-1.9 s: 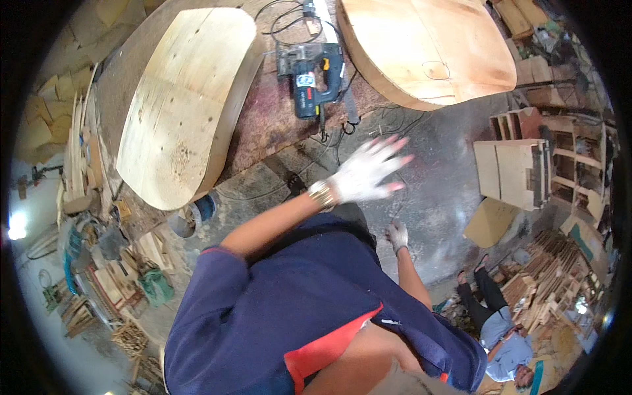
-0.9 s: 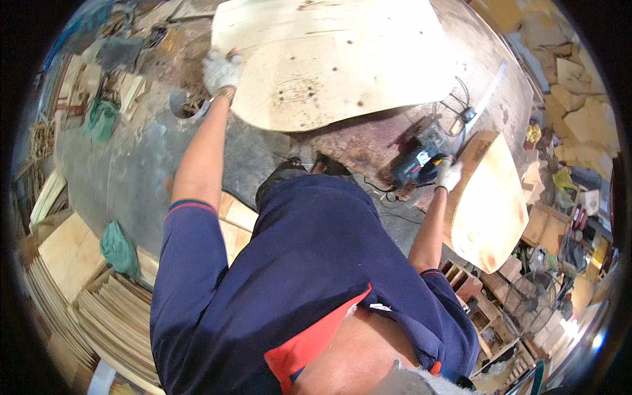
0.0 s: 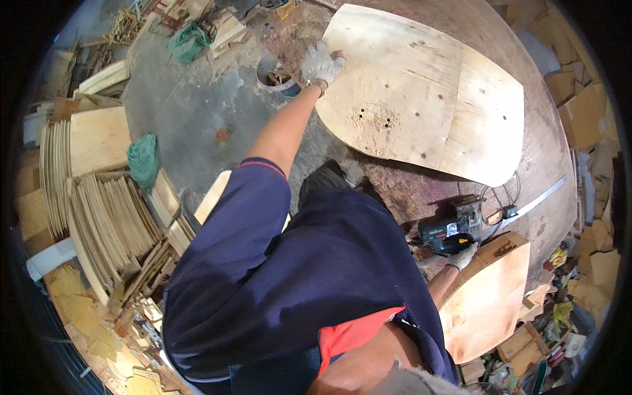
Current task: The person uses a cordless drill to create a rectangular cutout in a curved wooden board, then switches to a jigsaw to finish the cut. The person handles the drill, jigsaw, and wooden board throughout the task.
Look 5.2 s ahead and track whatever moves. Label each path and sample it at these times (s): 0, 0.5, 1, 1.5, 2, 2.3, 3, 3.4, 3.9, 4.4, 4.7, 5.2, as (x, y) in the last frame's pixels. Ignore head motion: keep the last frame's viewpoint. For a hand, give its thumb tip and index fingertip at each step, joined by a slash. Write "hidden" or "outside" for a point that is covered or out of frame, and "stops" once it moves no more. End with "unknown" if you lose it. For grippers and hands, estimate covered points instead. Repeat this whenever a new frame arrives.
blue and black jigsaw: (452, 225) (452, 225) (452, 225) (452, 225) (452, 225) (452, 225) (445, 219) (427, 250) (416, 152) (417, 137) stops
curved pale plywood board with drilled holes: (423, 97) (414, 91) (415, 100) (416, 100) (417, 99) (406, 109) (412, 102) (408, 107) (416, 107) (412, 105) stops
left hand: (343, 54)/(322, 44) (354, 48)/(334, 44) (354, 50)/(338, 49) (347, 44)/(330, 35) (335, 37)/(327, 28) (326, 35)/(325, 30) (344, 52)/(329, 40) (343, 56)/(329, 42) (332, 57)/(324, 54) (334, 54)/(324, 53) (339, 50)/(323, 56) (339, 50)/(324, 55)
right hand: (477, 242)/(470, 234) (477, 233)/(475, 249) (385, 215)/(411, 220) (305, 260)/(311, 263) (386, 267)/(391, 267) (474, 242)/(469, 240) (459, 240)/(460, 237) (419, 277)/(437, 270) (436, 191)/(445, 179) (443, 164)/(441, 150) (441, 156)/(434, 143) (445, 154)/(434, 138)

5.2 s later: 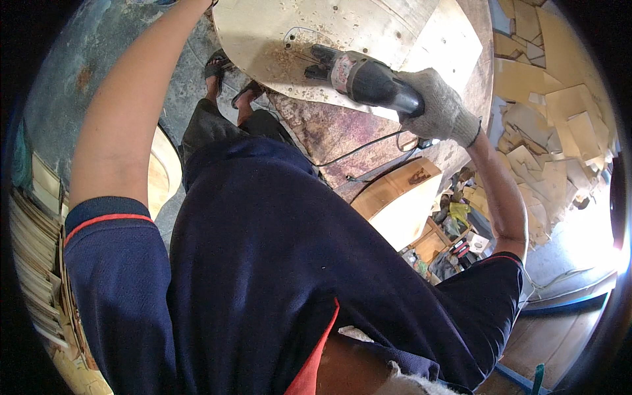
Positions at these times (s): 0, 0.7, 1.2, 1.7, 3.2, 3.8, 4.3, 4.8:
blue and black jigsaw: (365, 82) (362, 80) (361, 79) (359, 79) (353, 79) (352, 76) (348, 74) (346, 71)
right hand: (402, 116)/(390, 90) (400, 115)/(389, 93) (395, 117)/(388, 95) (393, 116)/(386, 93) (384, 117)/(382, 96) (385, 117)/(379, 96) (384, 112)/(378, 90) (383, 112)/(378, 88)

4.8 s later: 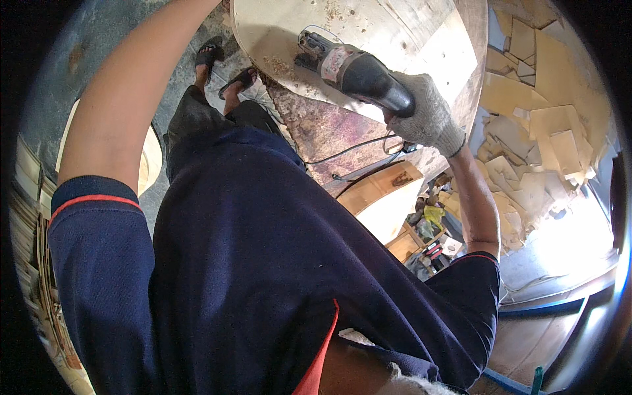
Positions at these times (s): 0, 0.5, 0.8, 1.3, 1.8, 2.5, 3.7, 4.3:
blue and black jigsaw: (354, 74) (353, 73) (352, 71) (348, 70) (345, 67) (341, 72) (308, 85) (307, 83)
curved pale plywood board with drilled holes: (361, 30) (360, 28) (360, 28) (360, 29) (360, 27) (362, 32) (335, 41) (333, 39)
right hand: (386, 117)/(382, 94) (383, 113)/(382, 94) (383, 114)/(381, 93) (379, 111)/(376, 89) (375, 110)/(373, 88) (357, 113)/(357, 96) (298, 127)/(307, 122) (296, 123)/(306, 114)

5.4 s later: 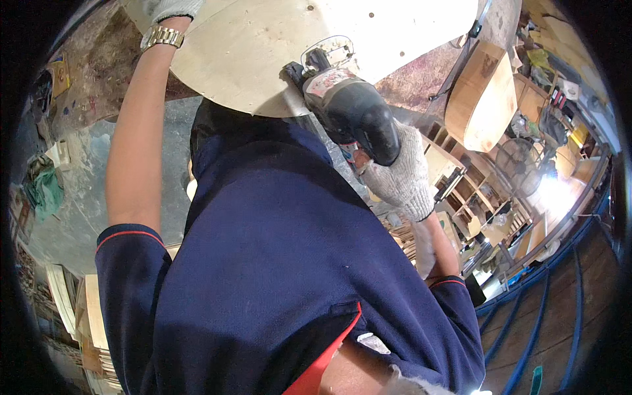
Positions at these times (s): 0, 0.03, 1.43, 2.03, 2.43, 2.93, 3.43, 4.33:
blue and black jigsaw: (346, 109) (346, 109) (345, 107) (352, 109) (384, 136) (407, 126) (395, 116) (380, 88)
curved pale plywood board with drilled holes: (318, 35) (318, 35) (312, 27) (309, 22) (310, 14) (304, 17) (302, 19) (307, 21)
right hand: (357, 149)/(366, 122) (357, 150)/(366, 123) (351, 151)/(360, 126) (363, 154)/(372, 128) (400, 186)/(405, 155) (413, 177)/(421, 155) (403, 164)/(409, 144) (387, 124)/(392, 110)

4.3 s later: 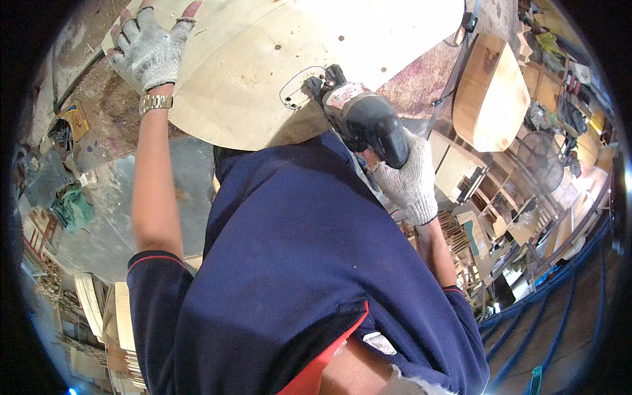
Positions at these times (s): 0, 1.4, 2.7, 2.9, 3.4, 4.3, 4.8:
blue and black jigsaw: (360, 117) (362, 112) (368, 94) (368, 84) (365, 75) (363, 71) (360, 67)
curved pale plywood board with drilled holes: (288, 55) (290, 58) (309, 46) (310, 40) stops
left hand: (198, 9)/outside (195, 10)/outside (191, 6)/(137, 8) (188, 28)/(131, 38) (204, 72)/(158, 101) (203, 71)/(160, 99) (203, 69)/(155, 100)
right hand: (368, 153)/(375, 137) (373, 149)/(380, 134) (396, 129)/(392, 105) (409, 114)/(397, 92) (408, 93)/(396, 76) (410, 85)/(398, 71) (411, 79)/(395, 64)

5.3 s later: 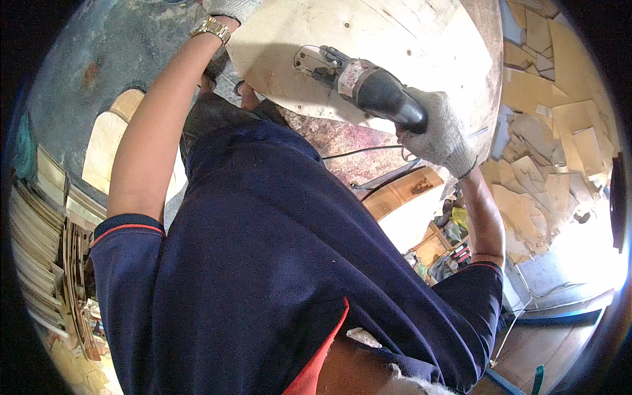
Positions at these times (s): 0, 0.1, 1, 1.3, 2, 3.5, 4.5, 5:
blue and black jigsaw: (373, 90) (373, 90) (367, 85) (362, 82) (359, 81) (360, 103) (324, 224) (376, 199)
curved pale plywood board with drilled holes: (365, 46) (365, 46) (362, 39) (361, 36) (360, 36) (371, 40) (346, 45) (351, 50)
left hand: outside outside outside outside outside outside (291, 61)/(288, 55) (295, 55)/(298, 37)
right hand: (401, 129)/(397, 109) (399, 129)/(396, 109) (398, 120)/(394, 102) (399, 118)/(393, 101) (393, 116)/(390, 100) (392, 152)/(394, 130) (321, 243)/(326, 238) (367, 219)/(370, 215)

